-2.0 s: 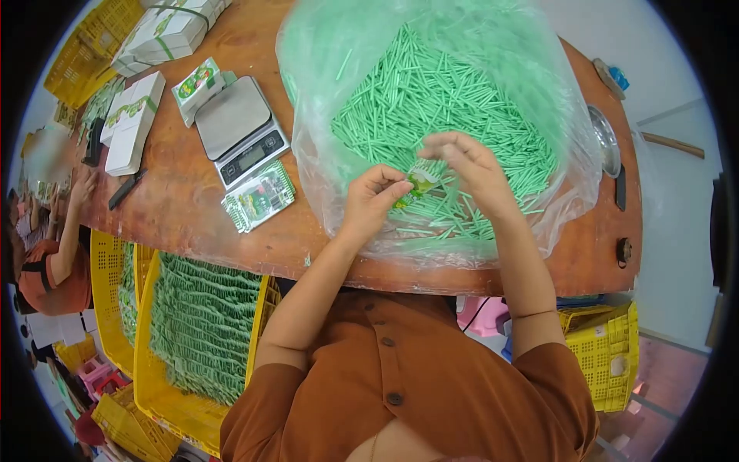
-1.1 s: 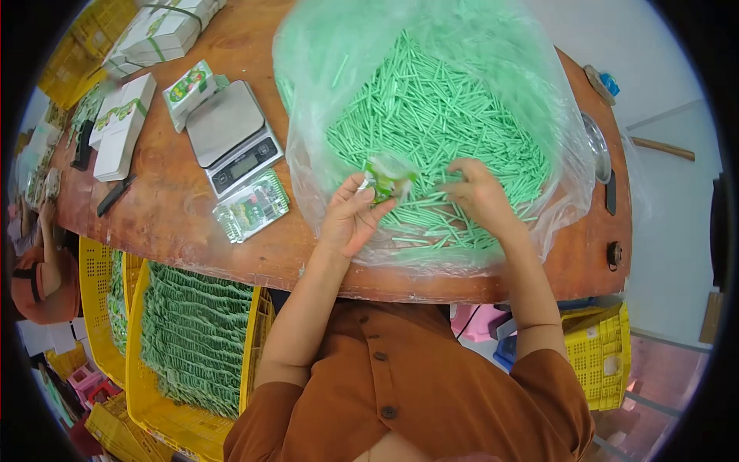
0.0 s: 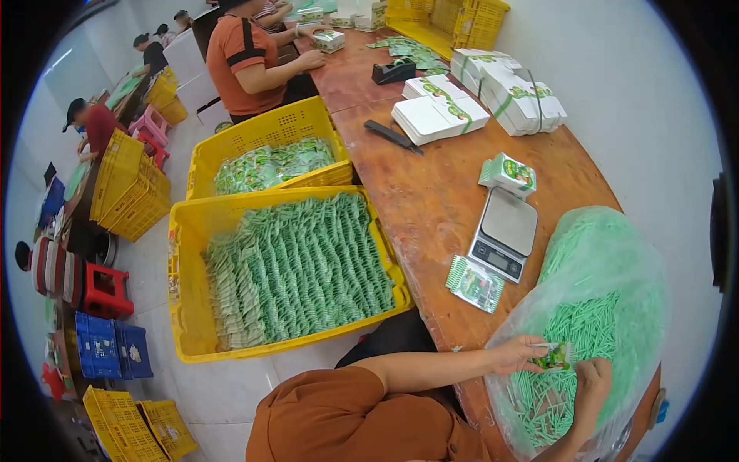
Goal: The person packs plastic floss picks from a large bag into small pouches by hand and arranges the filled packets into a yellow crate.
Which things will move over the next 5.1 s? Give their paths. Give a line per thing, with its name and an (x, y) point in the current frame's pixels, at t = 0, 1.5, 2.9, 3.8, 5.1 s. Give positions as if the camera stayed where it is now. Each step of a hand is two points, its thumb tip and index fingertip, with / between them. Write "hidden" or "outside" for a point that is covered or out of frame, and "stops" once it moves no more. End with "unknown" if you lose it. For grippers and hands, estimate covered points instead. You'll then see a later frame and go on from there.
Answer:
left hand: (545, 346)/(554, 346) (548, 349)/(559, 346) (263, 233)/(276, 214) (240, 245)/(237, 240) (482, 357)/(483, 353)
right hand: (582, 371)/(584, 364) (580, 369)/(578, 367) (525, 354)/(524, 348) (601, 404)/(605, 399) (527, 387)/(537, 383)

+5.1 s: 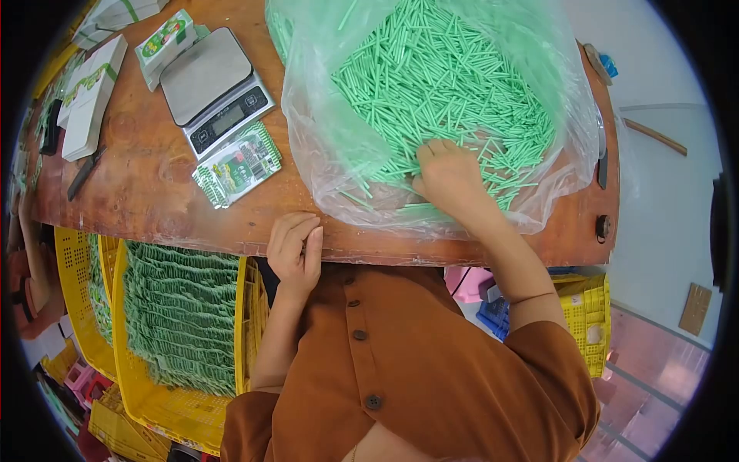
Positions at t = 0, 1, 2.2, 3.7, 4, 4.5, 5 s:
small green printed pouch: (238, 166) (238, 166) (241, 159) (338, 216) hidden hidden hidden
bunch of green floss picks: (436, 143) (512, 89) (471, 109) hidden hidden hidden hidden
bunch of green floss picks: hidden hidden hidden hidden hidden (526, 149) (517, 117)
left hand: (319, 226)/(315, 221) (468, 60)/(439, 31) (240, 190)/(238, 174) (302, 261)/(306, 234) (152, 376)/(143, 373) (133, 354)/(129, 346) (317, 205)/(319, 182)
right hand: (422, 174)/(429, 160) (482, 95)/(466, 87) (458, 104)/(451, 103) (326, 262)/(307, 277) (307, 306)/(291, 308) (536, 162)/(528, 148) (515, 130)/(518, 123)

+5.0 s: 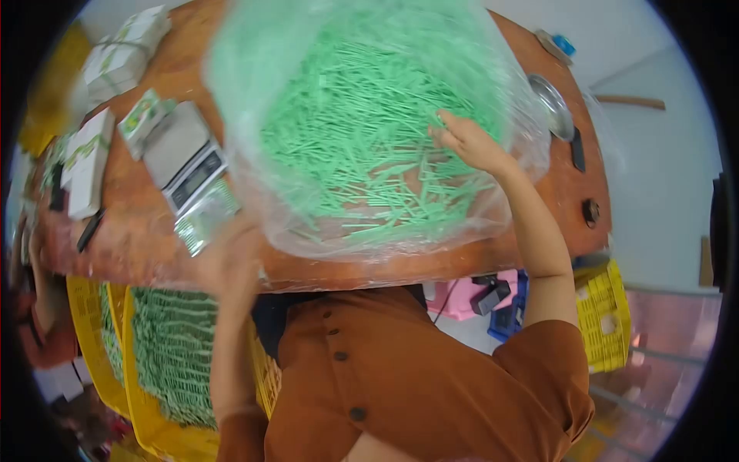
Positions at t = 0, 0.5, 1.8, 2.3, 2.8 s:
small green printed pouch: (207, 217) (207, 217) (343, 200) (336, 190) (350, 175)
bunch of green floss picks: (439, 122) (369, 119) hidden hidden hidden
left hand: (250, 240)/(249, 222) (324, 85)/(362, 79) (343, 217)/(321, 212) (333, 203)/(341, 179) (327, 183)/(333, 172)
right hand: (438, 135)/(443, 128) (378, 112)/(372, 102) (363, 139)/(342, 155) (352, 174)/(348, 153) (442, 138)/(436, 132)

